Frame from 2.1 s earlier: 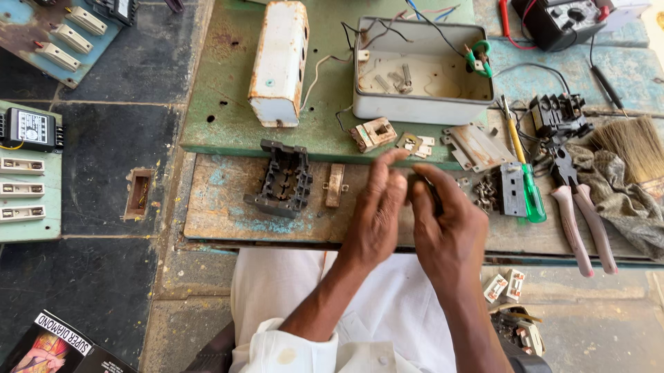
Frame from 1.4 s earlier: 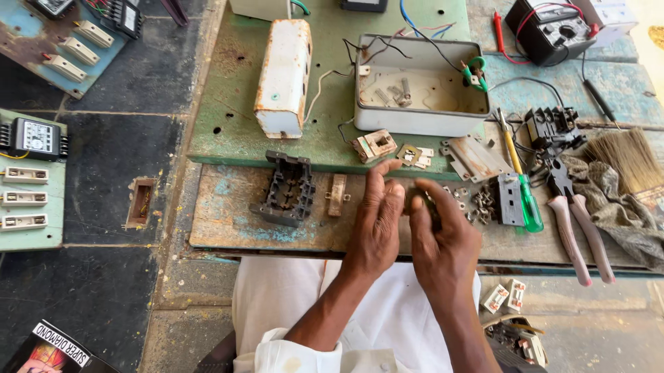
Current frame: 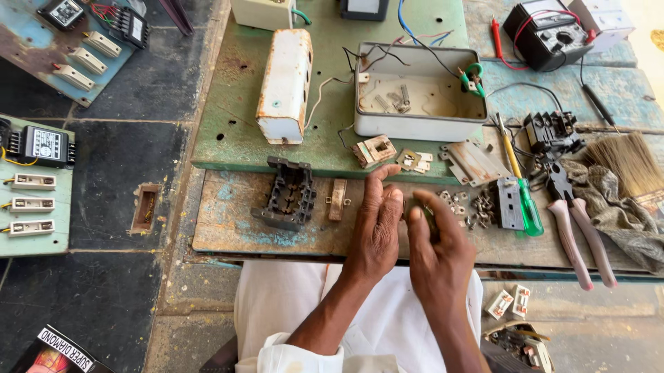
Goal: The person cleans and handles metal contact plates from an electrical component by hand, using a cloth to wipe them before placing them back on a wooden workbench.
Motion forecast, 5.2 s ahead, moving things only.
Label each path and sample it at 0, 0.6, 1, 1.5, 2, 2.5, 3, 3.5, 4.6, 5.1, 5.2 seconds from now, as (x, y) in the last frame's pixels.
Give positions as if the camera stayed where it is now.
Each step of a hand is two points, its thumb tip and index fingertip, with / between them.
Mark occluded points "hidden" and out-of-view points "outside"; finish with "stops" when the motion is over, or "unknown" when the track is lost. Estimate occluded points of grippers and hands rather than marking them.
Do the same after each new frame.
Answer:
dark grey-green abrasive piece: (422, 214) (422, 215) (424, 201) (428, 207) (420, 215) (421, 214) (426, 206) (426, 201) (423, 210) (432, 205) (421, 209)
right hand: (415, 210)/(418, 190) (413, 211)/(416, 192) (413, 199)/(412, 181) (417, 205)/(418, 186) (413, 211)/(415, 193) (413, 210)/(417, 192) (415, 203)/(420, 185) (416, 200)/(423, 183) (416, 207)/(420, 189) (432, 206)/(431, 187) (419, 207)/(420, 187)

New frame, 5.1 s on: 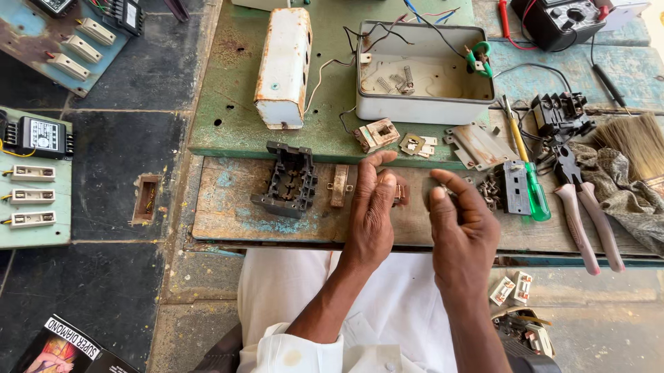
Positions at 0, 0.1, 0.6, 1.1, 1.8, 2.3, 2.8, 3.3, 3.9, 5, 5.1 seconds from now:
small rusty metal contact block: (399, 194) (400, 195) hidden hidden hidden (388, 202) (393, 207) (396, 207) (400, 198) (396, 194) (396, 194)
dark grey-green abrasive piece: (435, 194) (423, 198) (424, 201) (425, 209) (426, 197) (426, 196) (421, 198) (418, 212) (428, 216) (414, 202) (413, 202)
left hand: (385, 175)/(396, 158) (387, 176)/(396, 158) (398, 180)/(400, 160) (403, 183)/(402, 161) (399, 185)/(398, 164) (379, 192)/(396, 175) (396, 212)/(398, 197) (387, 218)/(394, 195) (394, 218)/(391, 200) (395, 202)/(394, 203) (395, 203)/(394, 204)
right hand: (434, 194)/(433, 175) (421, 195)/(422, 175) (416, 192)/(422, 174) (419, 204)/(422, 185) (418, 191)/(419, 174) (426, 204)/(427, 181) (420, 209)/(418, 184) (408, 221)/(416, 186) (408, 229)/(422, 193) (413, 209)/(413, 188) (412, 210)/(414, 188)

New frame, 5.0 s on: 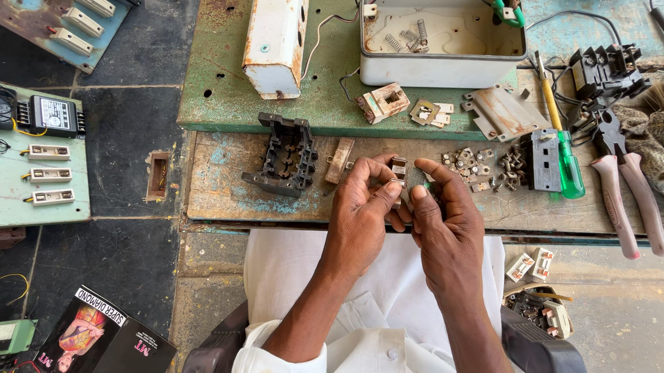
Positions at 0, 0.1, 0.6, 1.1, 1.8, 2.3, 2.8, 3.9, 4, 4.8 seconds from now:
small rusty metal contact block: (398, 174) (399, 174) (394, 171) (392, 172) (394, 173) (387, 173) stops
dark grey-green abrasive piece: (419, 182) (418, 183) (413, 178) (415, 176) (420, 178) (415, 174) (409, 189) (404, 176) (406, 191) (402, 182)
left hand: (397, 183)/(396, 184) (397, 184)/(396, 186) (391, 179)/(394, 183) (391, 181)/(395, 182) (395, 184)/(399, 178) (390, 185)/(393, 179) (383, 185)/(389, 175) (382, 185)/(387, 176) (381, 186)/(384, 170) (380, 185)/(384, 165)
right hand: (417, 191)/(419, 166) (416, 192)/(419, 166) (409, 183)/(411, 160) (409, 180)/(412, 160) (411, 177)/(410, 158) (406, 172)/(402, 155) (402, 188)/(400, 166) (398, 178)/(399, 158) (397, 188)/(398, 165) (397, 179)/(397, 159)

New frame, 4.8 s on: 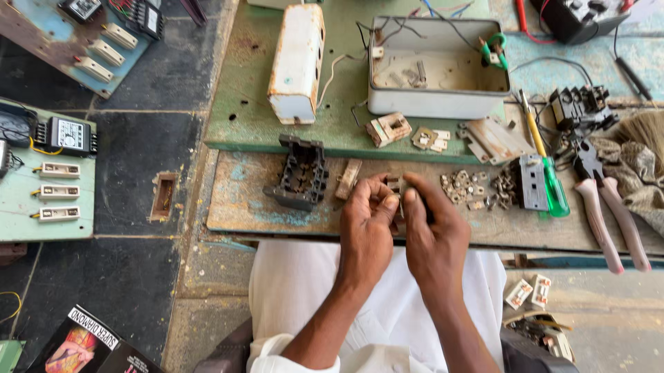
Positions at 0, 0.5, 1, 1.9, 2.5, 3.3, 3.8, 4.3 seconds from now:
small rusty metal contact block: (394, 188) (392, 189) (392, 187) (395, 192) (400, 198) (413, 211) (413, 202) (411, 208)
dark grey-green abrasive piece: (413, 195) (412, 198) (414, 195) (412, 201) (433, 197) (456, 201) (461, 204) (429, 202)
left hand: (392, 198)/(396, 181) (391, 198)/(393, 184) (391, 196)/(396, 186) (391, 198)/(395, 202) (403, 210)/(403, 198) (416, 228)/(403, 188) (417, 226)/(401, 205) (407, 237)/(406, 185)
right hand: (409, 192)/(408, 175) (406, 195)/(404, 178) (407, 193)/(405, 178) (409, 202)/(414, 183) (429, 199)/(427, 179) (459, 204)/(459, 184) (462, 206)/(460, 184) (432, 202)/(428, 187)

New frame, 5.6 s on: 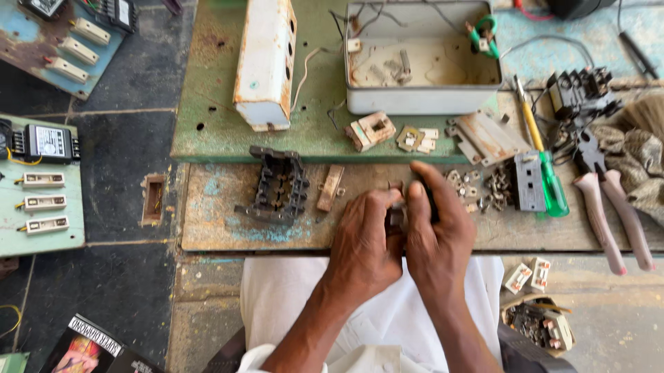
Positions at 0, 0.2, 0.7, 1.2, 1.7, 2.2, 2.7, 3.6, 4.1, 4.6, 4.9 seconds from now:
small rusty metal contact block: (396, 207) (395, 206) (395, 210) (386, 208) (384, 211) (388, 209) (390, 207) (385, 217) (384, 215) (382, 210) (379, 217)
dark grey-green abrasive piece: (423, 192) (420, 189) (421, 193) (413, 191) (411, 192) (433, 196) (414, 202) (412, 195) (417, 209) (424, 210) (422, 214)
left hand: (397, 226)/(396, 196) (397, 225)/(396, 196) (399, 228)/(395, 202) (390, 230)/(387, 200) (387, 233)/(386, 202) (394, 234)/(385, 197) (393, 231)/(388, 196) (388, 230)/(387, 203) (388, 238)/(393, 175) (392, 235)/(376, 163) (378, 242)/(380, 176)
right hand: (417, 188)/(420, 169) (413, 188)/(415, 168) (415, 192)/(416, 172) (408, 193)/(409, 174) (405, 192)/(406, 173) (431, 199)/(429, 179) (411, 201)/(408, 183) (402, 188)/(401, 167) (419, 218)/(420, 190) (421, 226)/(429, 194) (420, 230)/(424, 196)

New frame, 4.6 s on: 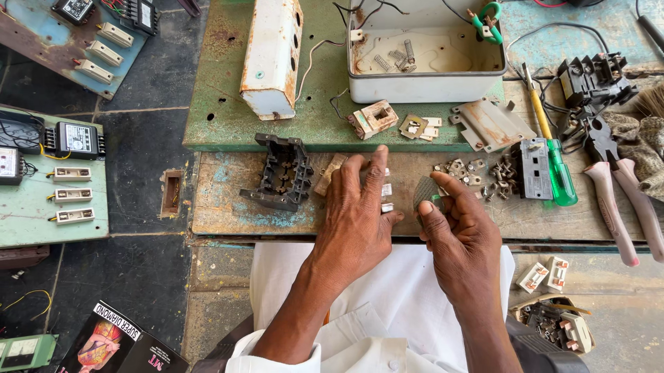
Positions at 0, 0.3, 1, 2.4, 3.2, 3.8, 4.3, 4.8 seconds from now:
dark grey-green abrasive piece: (426, 193) (425, 196) (409, 198) (392, 196) (400, 185) (398, 196) (403, 192) (408, 188)
left hand: (396, 219)/(379, 146) (382, 226)/(383, 159) (394, 214)/(390, 158) (361, 174)/(393, 175) (370, 178)/(393, 179) (374, 172)/(397, 178) (376, 178)/(397, 183) (377, 177)/(398, 186)
right hand: (423, 208)/(432, 177) (422, 212)/(428, 179) (412, 211)/(411, 179) (392, 203)/(395, 179) (397, 187)/(401, 166) (396, 200)/(395, 175) (402, 199)/(408, 177) (404, 192)/(408, 171)

